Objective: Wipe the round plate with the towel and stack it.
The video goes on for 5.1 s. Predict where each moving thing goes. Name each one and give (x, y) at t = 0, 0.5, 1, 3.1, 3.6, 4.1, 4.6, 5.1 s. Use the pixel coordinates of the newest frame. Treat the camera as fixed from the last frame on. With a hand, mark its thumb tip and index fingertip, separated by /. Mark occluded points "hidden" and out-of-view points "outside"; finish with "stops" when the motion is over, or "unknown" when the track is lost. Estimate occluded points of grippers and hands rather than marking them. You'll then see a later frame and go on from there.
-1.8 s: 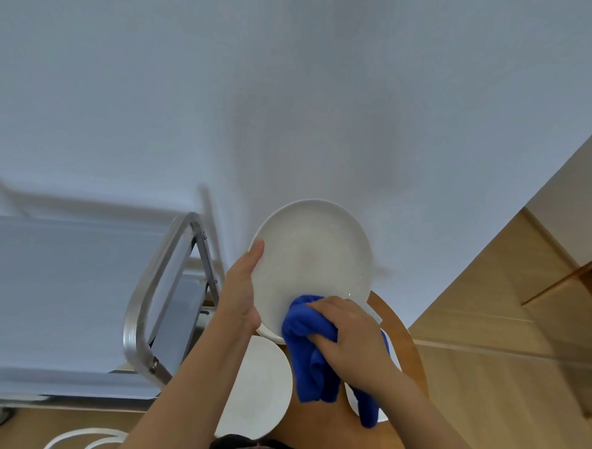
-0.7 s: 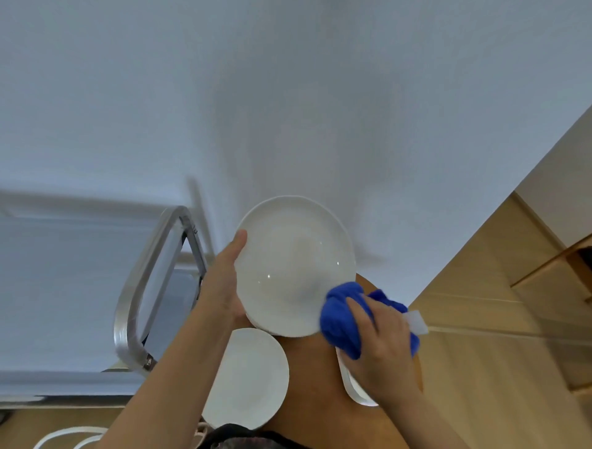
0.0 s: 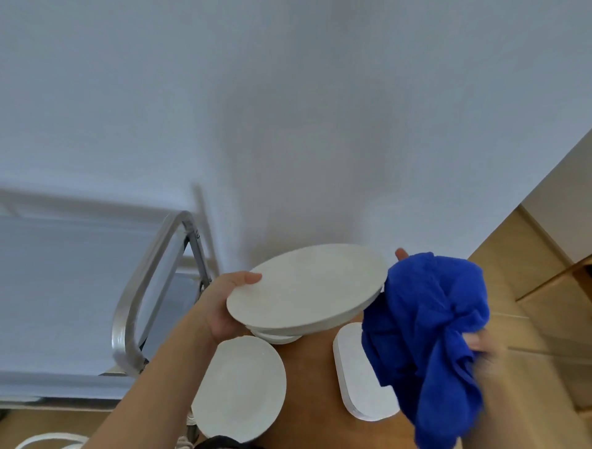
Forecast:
blue towel: hidden hidden (385, 326) (340, 316) (325, 333) (323, 297) (281, 366) (316, 374)
round white plate: (300, 279) (303, 281) (292, 271) (293, 262) (296, 258) (291, 289) (246, 312) (228, 361)

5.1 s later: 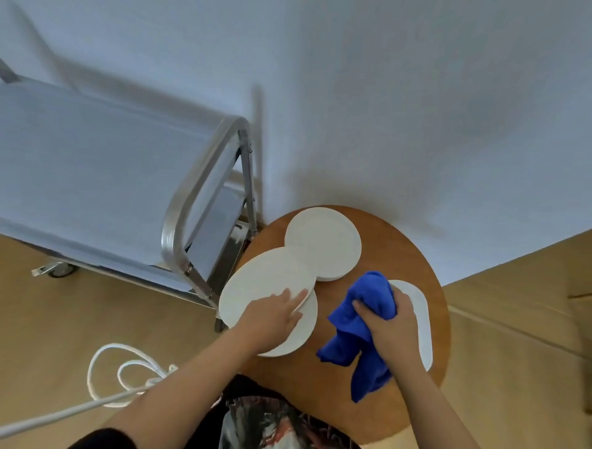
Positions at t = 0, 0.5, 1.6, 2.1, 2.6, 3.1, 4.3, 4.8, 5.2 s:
blue towel: (361, 329) (349, 324) (351, 280) (355, 280) (359, 281) (393, 245) (400, 303) (417, 218) (423, 175)
round white plate: (266, 287) (273, 311) stops
round white plate: (323, 243) (323, 243) (323, 243) (323, 243) (324, 239) (356, 229) (376, 224) (407, 218) (396, 189)
left hand: (300, 307)/(305, 280) (285, 347)/(302, 328) (292, 240)/(285, 245) (289, 242)/(286, 247) (295, 218)/(299, 226) (313, 193)/(323, 203) (316, 160)/(326, 183) (348, 144)/(358, 167) (316, 125)/(336, 157)
right hand: (360, 293)/(363, 294) (341, 298)/(346, 306) (352, 261)/(400, 247) unknown

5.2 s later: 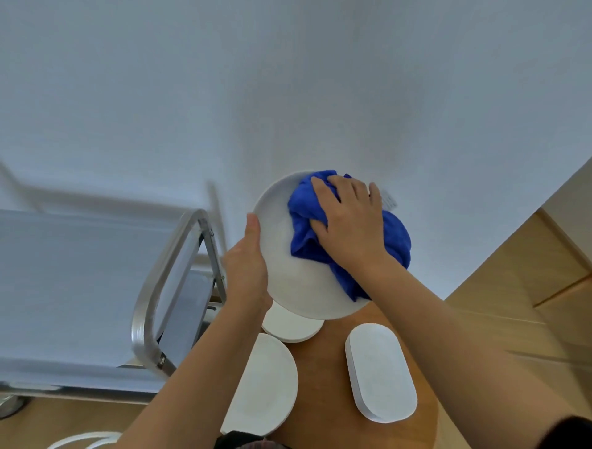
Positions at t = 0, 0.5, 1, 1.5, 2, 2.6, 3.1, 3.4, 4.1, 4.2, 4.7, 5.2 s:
blue towel: (338, 231) (300, 312) (330, 319) (312, 318) (347, 344) (370, 360) (295, 263) (307, 266) (356, 295) (355, 302) (383, 302) (328, 318)
round white plate: (319, 245) (314, 258) (309, 277) (323, 277) (319, 265) (306, 279) (293, 285) (283, 288) (303, 250) (305, 252) (312, 279) (315, 243)
left hand: (249, 212)/(271, 230) (256, 227)/(271, 251) (257, 231)/(268, 253) (277, 237)/(286, 255) (258, 220)/(274, 229) (265, 264)/(267, 241) (297, 251)/(305, 240) (308, 267)/(308, 248) (288, 252)/(281, 212) (295, 251)/(280, 213) (283, 231)/(302, 236) (315, 243)/(324, 253)
right hand: (319, 212)/(321, 183) (298, 289)/(303, 254) (347, 337)/(347, 298) (310, 342)/(309, 293) (328, 327)/(339, 283) (358, 312)/(358, 300) (272, 289)/(297, 219) (297, 236)/(307, 205) (359, 266)/(355, 255) (354, 268)/(351, 260) (376, 266)/(371, 256) (337, 281)/(344, 273)

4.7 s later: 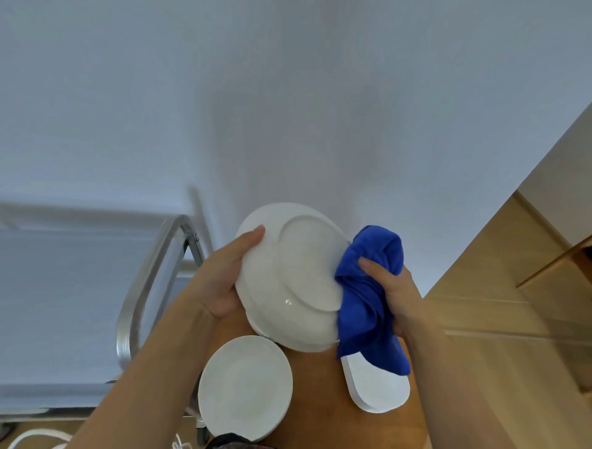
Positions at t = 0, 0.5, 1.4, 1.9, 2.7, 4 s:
blue towel: (368, 294) (316, 315) (304, 341) (329, 331) (339, 347) (315, 328)
round white plate: (298, 277) (299, 241) (280, 245) (288, 275) (256, 355) (248, 388)
left hand: (264, 231)/(284, 235) (298, 241)/(308, 250) (288, 252)/(288, 273) (310, 314)/(321, 282) (208, 350)/(208, 364) (247, 305)/(242, 317)
right hand: (359, 260)/(355, 250) (323, 277)/(330, 268) (302, 301)/(302, 282) (319, 275)/(330, 266) (335, 312)/(345, 303) (317, 317)/(333, 304)

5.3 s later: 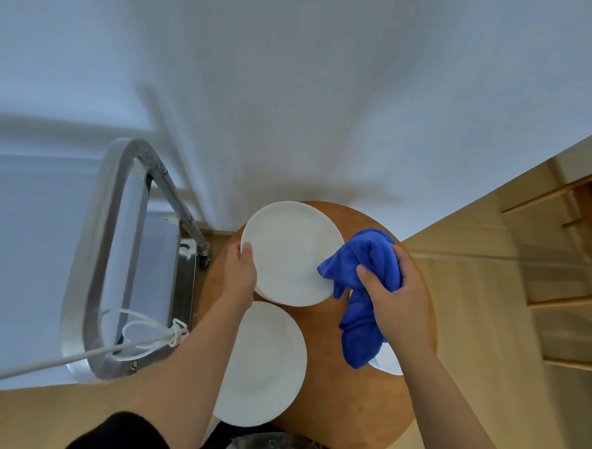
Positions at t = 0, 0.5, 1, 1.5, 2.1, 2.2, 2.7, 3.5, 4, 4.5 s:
blue towel: (363, 287) (370, 274) (385, 310) (344, 399) (361, 387) (366, 390) (436, 270) (376, 340) (378, 347) outside
round white plate: (293, 253) (351, 263) (389, 305) (359, 306) (426, 334) (438, 353) (430, 358) (415, 347) (442, 311) (414, 332)
left hand: (245, 241)/(247, 240) (274, 219)/(295, 224) (285, 252)/(319, 245) (228, 232)/(300, 250) (316, 261)/(353, 272) (331, 275)/(366, 282) (288, 288)/(320, 240) (333, 267)/(330, 226) (405, 245)/(378, 240) (275, 234)/(308, 249)
right hand: (362, 265)/(374, 244) (352, 302)/(394, 223) (357, 218)/(407, 164) (306, 367)/(301, 337) (364, 407)/(353, 318) (355, 392)/(345, 311) (435, 246)/(460, 190) (372, 383)/(375, 322) (347, 373)/(373, 320) (524, 445)/(473, 335)

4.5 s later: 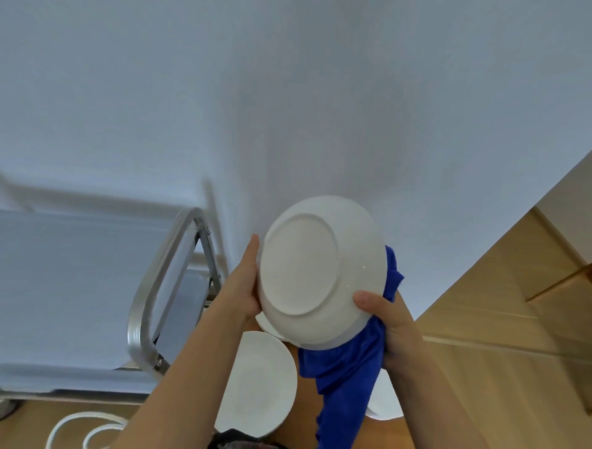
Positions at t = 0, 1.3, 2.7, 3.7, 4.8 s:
blue towel: (352, 366) (347, 283) (335, 316) (347, 351) (315, 387)
round white plate: (322, 271) (298, 261) (299, 252) (255, 287) (247, 381)
left hand: (262, 233)/(285, 257) (251, 215)/(245, 261) (294, 233)/(307, 243) (253, 280)/(259, 290) (272, 436)/(279, 399)
right hand: (352, 299)/(341, 262) (342, 227)/(361, 190) (342, 256)/(340, 249) (332, 302)/(326, 316) (298, 399)/(303, 367)

